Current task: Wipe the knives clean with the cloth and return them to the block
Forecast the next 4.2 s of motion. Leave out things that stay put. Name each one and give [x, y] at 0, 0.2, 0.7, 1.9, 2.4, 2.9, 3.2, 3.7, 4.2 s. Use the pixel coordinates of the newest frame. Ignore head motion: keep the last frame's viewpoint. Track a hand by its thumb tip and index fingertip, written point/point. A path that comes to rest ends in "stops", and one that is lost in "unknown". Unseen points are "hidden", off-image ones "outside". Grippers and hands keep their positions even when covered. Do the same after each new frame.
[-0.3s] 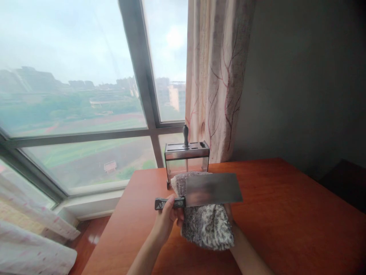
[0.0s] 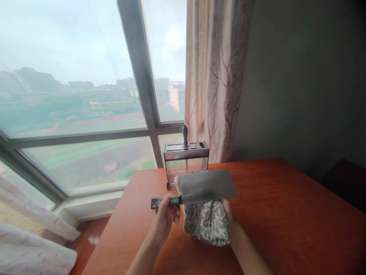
steel cleaver with black handle: [198, 189] [196, 188] [191, 181] [184, 174] [185, 174] [203, 182] [200, 183] [195, 182] [200, 179]
gray patterned cloth: [206, 215] [210, 212] [218, 194] [206, 195] [207, 194] [207, 200] [215, 193] [220, 182] [202, 196]
left hand: [170, 196]/[176, 207] [170, 196]/[175, 207] [167, 195]/[173, 201] [162, 194]/[172, 198] [165, 195]/[175, 198] [184, 206]/[187, 207] [182, 204]/[187, 206] [176, 200]/[181, 203] [185, 205]/[186, 202]
right hand: [219, 187]/[208, 184] [225, 183]/[206, 184] [227, 187]/[222, 182] [219, 204]/[214, 193] [213, 201]/[214, 189] [206, 198]/[206, 193] [214, 187]/[212, 185] [219, 177]/[217, 174] [201, 195]/[199, 193]

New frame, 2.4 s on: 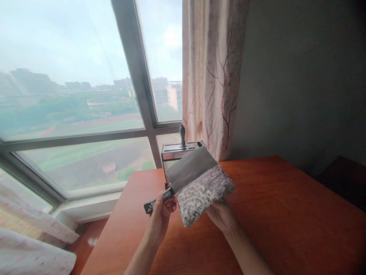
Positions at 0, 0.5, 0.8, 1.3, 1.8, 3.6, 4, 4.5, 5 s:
steel cleaver with black handle: [184, 174] [201, 182] [199, 183] [194, 181] [198, 179] [197, 184] [192, 183] [191, 182] [197, 178]
gray patterned cloth: [205, 193] [206, 199] [213, 193] [218, 182] [200, 195] [225, 181] [229, 178] [225, 180] [211, 189]
left hand: [163, 195]/[173, 199] [182, 206]/[185, 207] [180, 204]/[185, 206] [174, 200]/[179, 203] [183, 205]/[185, 202] [181, 203]/[186, 211] [172, 199]/[177, 191] [170, 198]/[174, 190] [180, 203]/[183, 194]
right hand: [211, 201]/[212, 188] [204, 197]/[204, 193] [212, 186]/[211, 184] [217, 176]/[215, 173] [199, 195]/[198, 192] [224, 177]/[222, 175] [225, 176]/[224, 172] [225, 178]/[223, 176] [210, 186]/[207, 184]

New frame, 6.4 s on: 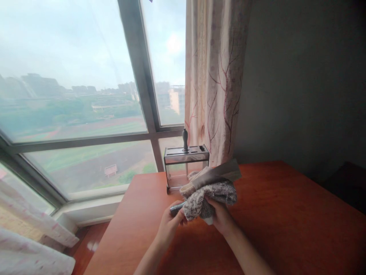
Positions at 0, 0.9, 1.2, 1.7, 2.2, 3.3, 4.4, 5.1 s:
steel cleaver with black handle: [207, 179] [209, 179] [206, 179] [188, 188] [180, 192] [180, 199] [174, 211] [182, 218]
gray patterned cloth: [207, 198] [208, 197] [210, 196] [215, 192] [209, 198] [215, 208] [215, 227] [203, 231]
left hand: [186, 209]/[187, 214] [190, 212]/[191, 218] [184, 207]/[185, 215] [154, 200]/[164, 199] [164, 199]/[169, 212] [166, 199]/[170, 208] [145, 194]/[155, 203] [177, 183]/[185, 193]
right hand: [205, 196]/[206, 191] [205, 199]/[205, 192] [210, 191]/[209, 187] [213, 188]/[212, 184] [207, 195]/[206, 191] [213, 201]/[210, 193] [210, 225]/[201, 206] [196, 224]/[190, 207]

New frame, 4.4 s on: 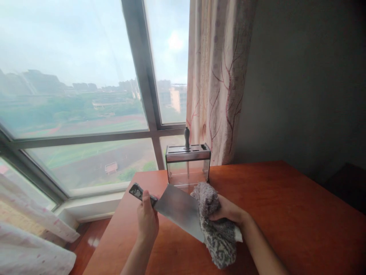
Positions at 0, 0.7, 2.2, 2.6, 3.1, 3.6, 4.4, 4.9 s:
steel cleaver with black handle: [174, 209] [182, 215] [175, 223] [165, 219] [176, 222] [168, 218] [179, 190] [177, 192]
gray patterned cloth: [216, 225] [203, 229] [196, 231] [192, 237] [197, 232] [194, 235] [213, 201] [212, 202]
left hand: [146, 192]/[156, 200] [178, 181]/[186, 191] [171, 187]/[180, 187] [149, 183]/[161, 182] [170, 188]/[180, 189] [153, 185]/[165, 184] [158, 185]/[162, 190] [157, 188]/[162, 203]
right hand: [210, 223]/[202, 204] [197, 222]/[191, 205] [187, 220]/[180, 207] [184, 239]/[176, 218] [187, 223]/[181, 207] [186, 233]/[179, 217] [212, 189]/[212, 187] [212, 191]/[209, 187]

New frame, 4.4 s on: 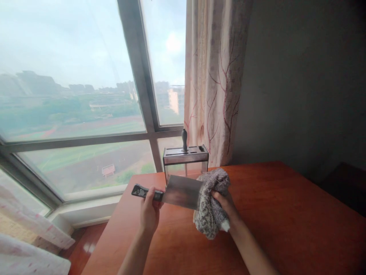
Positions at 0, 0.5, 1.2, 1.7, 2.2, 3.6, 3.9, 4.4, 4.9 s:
steel cleaver with black handle: [177, 193] [175, 195] [174, 191] [175, 195] [178, 187] [204, 184] [206, 183] [199, 189] [194, 188]
gray patterned cloth: [211, 204] [210, 204] [204, 210] [207, 204] [210, 197] [208, 200] [209, 198] [229, 186] [231, 181]
left hand: [155, 188]/[160, 194] [154, 191]/[160, 207] [152, 192]/[155, 208] [155, 192]/[159, 207] [156, 194]/[163, 204] [185, 209]/[190, 223] [188, 207]/[191, 219] [176, 200]/[187, 203] [171, 198]/[181, 200]
right hand: [211, 191]/[210, 189] [211, 193]/[208, 189] [206, 198]/[203, 194] [209, 192]/[206, 189] [217, 192]/[210, 189] [211, 195]/[205, 192] [212, 192]/[209, 188] [229, 180]/[229, 174] [224, 184]/[234, 175]

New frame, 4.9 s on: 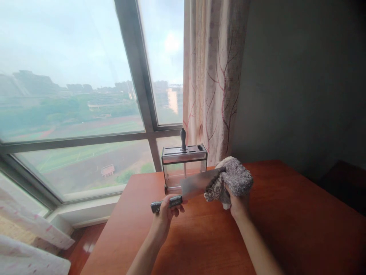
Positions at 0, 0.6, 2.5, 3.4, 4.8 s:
steel cleaver with black handle: [193, 187] [199, 188] [201, 182] [189, 186] [206, 182]
gray patterned cloth: [230, 180] [224, 189] [204, 201] [228, 182] [202, 203]
left hand: [170, 197]/[180, 199] [178, 199]/[188, 203] [179, 200]/[183, 193] [167, 196]/[174, 206] [186, 204]/[190, 197]
right hand: [223, 183]/[233, 174] [227, 182]/[220, 178] [205, 194]/[205, 189] [221, 185]/[227, 177] [202, 199]/[201, 194]

